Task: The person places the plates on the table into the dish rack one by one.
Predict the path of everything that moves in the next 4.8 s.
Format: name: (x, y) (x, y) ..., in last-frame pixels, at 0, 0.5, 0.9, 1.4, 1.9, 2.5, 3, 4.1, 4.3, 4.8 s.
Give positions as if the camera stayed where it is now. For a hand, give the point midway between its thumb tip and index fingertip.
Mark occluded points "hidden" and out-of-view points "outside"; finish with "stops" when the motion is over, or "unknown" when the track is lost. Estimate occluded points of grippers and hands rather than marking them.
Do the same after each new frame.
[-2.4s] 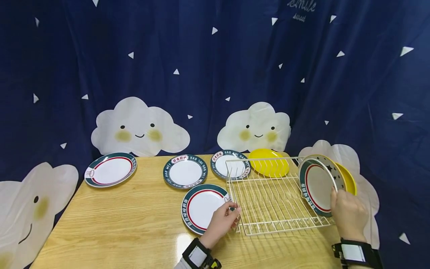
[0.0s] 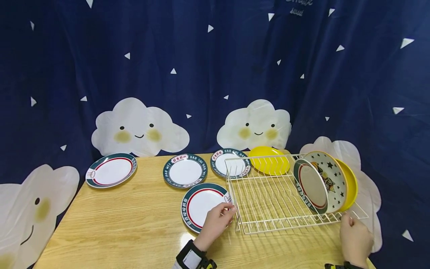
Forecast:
white plate with teal rim and red ring: (208, 208) (208, 208) (208, 208) (208, 208) (208, 207) (200, 203) (198, 193) (231, 193) (234, 194) (235, 197)
left hand: (237, 207) (195, 199) (181, 203) (186, 206) (185, 206) (178, 202) (173, 197) (201, 193) (203, 194) (205, 196)
right hand: (351, 223) (351, 223) (351, 223) (351, 222) (352, 223) (351, 222) (349, 221) (278, 196) (268, 192) (265, 188)

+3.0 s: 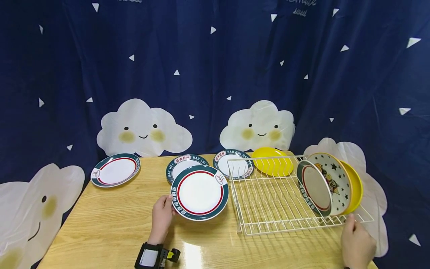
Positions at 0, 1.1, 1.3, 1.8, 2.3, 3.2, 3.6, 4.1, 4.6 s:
white plate with teal rim and red ring: (200, 193) (233, 194) (236, 195) (236, 197) (245, 195) (301, 180) (310, 178) (313, 179) (308, 182)
left hand: (175, 197) (203, 193) (205, 195) (206, 196) (215, 196) (238, 208) (242, 212) (243, 213) (244, 215)
right hand: (354, 224) (280, 197) (270, 193) (267, 189) (277, 191) (337, 191) (339, 190) (337, 185) (330, 185)

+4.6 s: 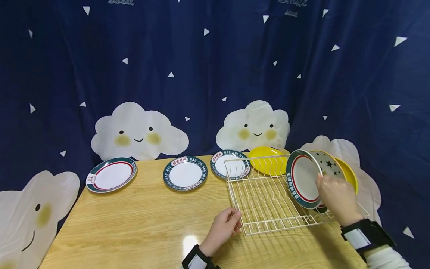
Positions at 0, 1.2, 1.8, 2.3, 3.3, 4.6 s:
white plate with teal rim and red ring: (304, 179) (297, 187) (298, 187) (270, 192) stops
white wire dish rack: (289, 197) (289, 197) (289, 197) (289, 197) (289, 197) (269, 200)
left hand: (243, 215) (243, 215) (243, 216) (243, 215) (243, 215) (214, 220)
right hand: (326, 182) (313, 190) (313, 193) (335, 202) (347, 222) (321, 227)

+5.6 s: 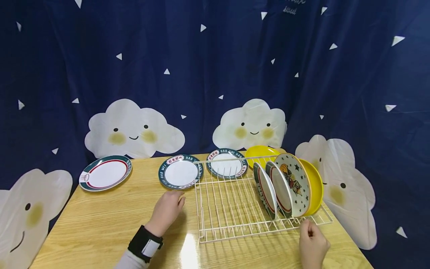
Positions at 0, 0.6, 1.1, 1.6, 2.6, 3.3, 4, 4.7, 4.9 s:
white plate with lettered teal rim: (181, 172) (181, 172) (180, 172) (175, 164) (199, 167) (225, 196) (236, 193) (261, 173) (259, 175)
left hand: (186, 197) (186, 190) (186, 185) (175, 169) (179, 181) (199, 210) (206, 213) (200, 197) (200, 197)
right hand: (308, 228) (308, 229) (307, 228) (307, 229) (293, 204) (265, 201) (274, 197) (289, 187) (284, 185)

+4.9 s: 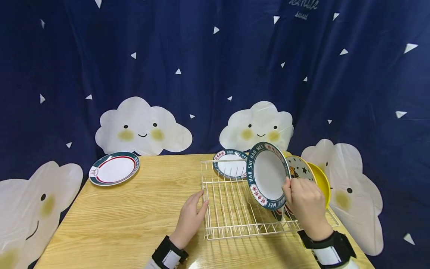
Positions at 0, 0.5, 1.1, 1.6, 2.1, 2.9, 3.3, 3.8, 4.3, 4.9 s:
white plate with lettered teal rim: (269, 176) (267, 186) (263, 193) (262, 193) (259, 192) stops
white wire dish rack: (264, 200) (264, 200) (264, 200) (264, 200) (264, 200) (264, 200) (264, 200) (264, 200) (265, 201) (253, 201)
left hand: (208, 195) (207, 196) (207, 195) (208, 195) (208, 195) (208, 195) (208, 195) (208, 195) (208, 196) (194, 198)
right hand: (294, 186) (284, 185) (277, 191) (275, 197) (268, 204) (330, 209) (347, 214) (338, 215) (335, 215) (323, 216)

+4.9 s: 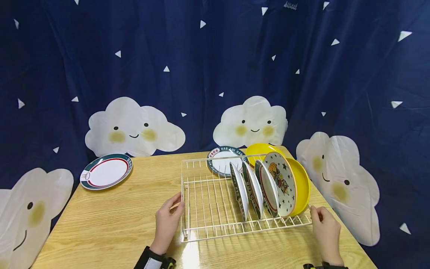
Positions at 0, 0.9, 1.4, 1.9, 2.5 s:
white wire dish rack: (245, 200) (215, 200) (201, 202) (192, 202) (194, 201)
left hand: (185, 198) (155, 200) (139, 203) (130, 204) (127, 217)
right hand: (315, 211) (287, 216) (273, 217) (264, 216) (273, 197)

